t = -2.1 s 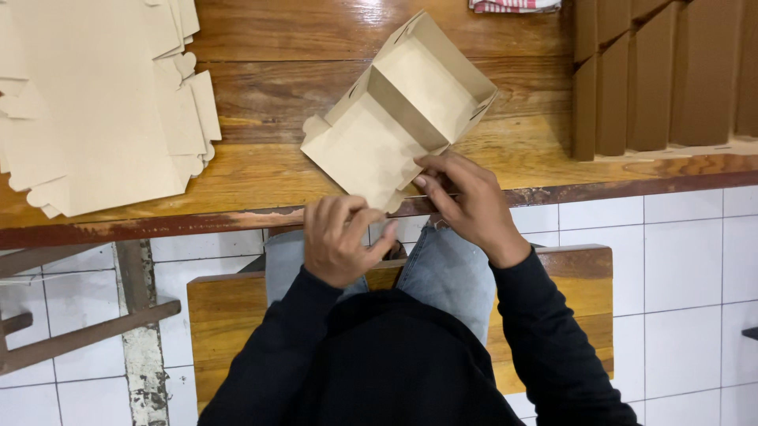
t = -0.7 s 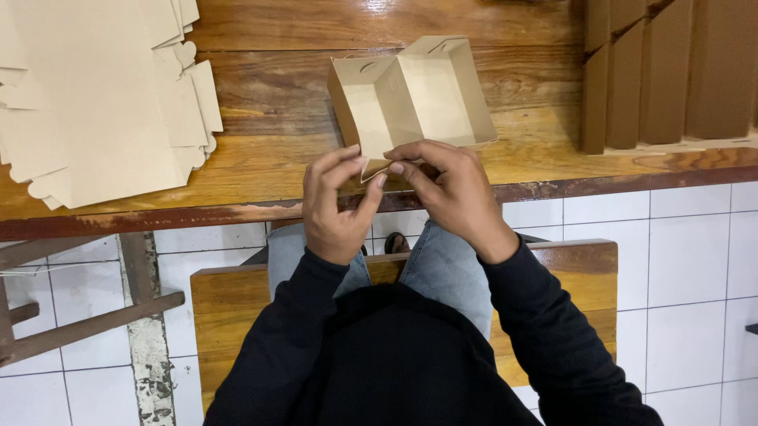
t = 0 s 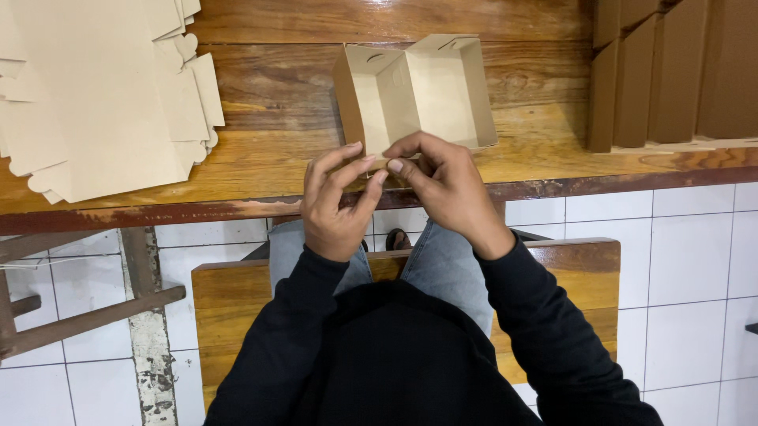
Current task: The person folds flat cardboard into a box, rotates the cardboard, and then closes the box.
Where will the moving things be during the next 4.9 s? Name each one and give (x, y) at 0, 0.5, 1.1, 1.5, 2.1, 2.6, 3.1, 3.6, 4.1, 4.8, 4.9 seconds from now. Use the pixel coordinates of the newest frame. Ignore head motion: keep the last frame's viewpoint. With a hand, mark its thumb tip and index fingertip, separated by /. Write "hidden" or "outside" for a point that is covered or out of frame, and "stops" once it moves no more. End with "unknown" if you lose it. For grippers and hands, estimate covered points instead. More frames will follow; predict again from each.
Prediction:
tan cardboard clamshell box: (415, 99) (415, 99) (413, 98) (415, 98) (412, 96) (412, 95) (413, 95) (402, 100) (395, 91) (400, 96) (400, 95)
left hand: (383, 171)/(373, 160) (379, 169)/(373, 158) (375, 170)/(371, 154) (377, 169)/(372, 154) (376, 172)/(372, 156) (373, 172)/(368, 153) (376, 171)/(369, 149) (351, 182)/(317, 142) (321, 132)/(307, 96) (370, 188)/(385, 159) (383, 178)/(411, 152)
right hand: (388, 164)/(384, 157) (391, 163)/(386, 158) (389, 165)/(385, 162) (392, 163)/(387, 156) (389, 161)/(385, 157) (388, 162)/(385, 159) (386, 170)/(384, 166) (391, 175)/(377, 176) (418, 181)/(400, 170) (393, 185)/(399, 172) (405, 185)/(409, 169)

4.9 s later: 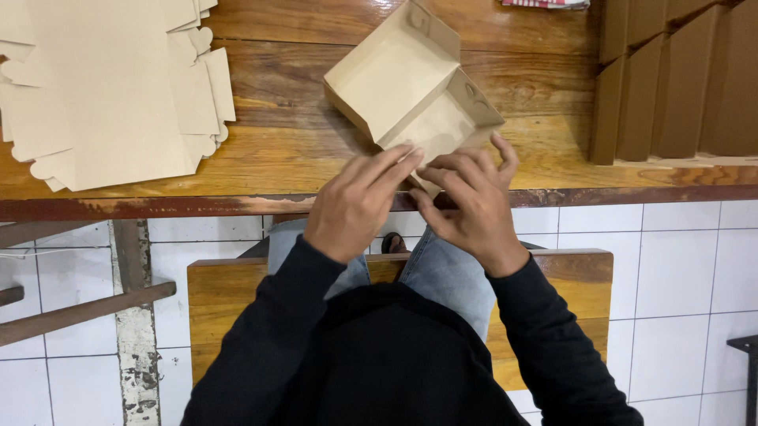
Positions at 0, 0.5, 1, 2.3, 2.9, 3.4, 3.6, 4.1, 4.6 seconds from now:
left hand: (393, 180)/(422, 155) (434, 167)/(441, 163) (430, 150)/(425, 103) (448, 160)/(454, 157) (431, 173)/(447, 166) (413, 169)/(399, 167) (386, 155)/(377, 143) (355, 121)/(329, 53) (358, 15)/outside
right hand: (414, 187)/(420, 172) (451, 178)/(459, 177) (445, 166)/(455, 171) (456, 156)/(480, 152) (473, 170)/(494, 145) (473, 131)/(483, 103) (470, 141)/(477, 114) (461, 119)/(480, 115) (465, 128)/(476, 129)

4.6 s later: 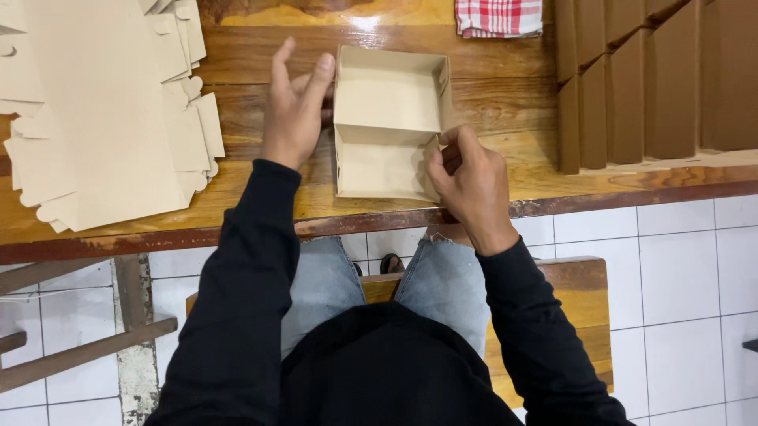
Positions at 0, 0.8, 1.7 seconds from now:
tan cardboard clamshell box: (391, 125) (395, 164) (402, 173)
left hand: (326, 60)/(293, 39) (332, 166)/(336, 116) (375, 228)/(360, 167)
right hand: (435, 150)/(445, 150) (457, 173)/(465, 122) (438, 160)/(456, 136)

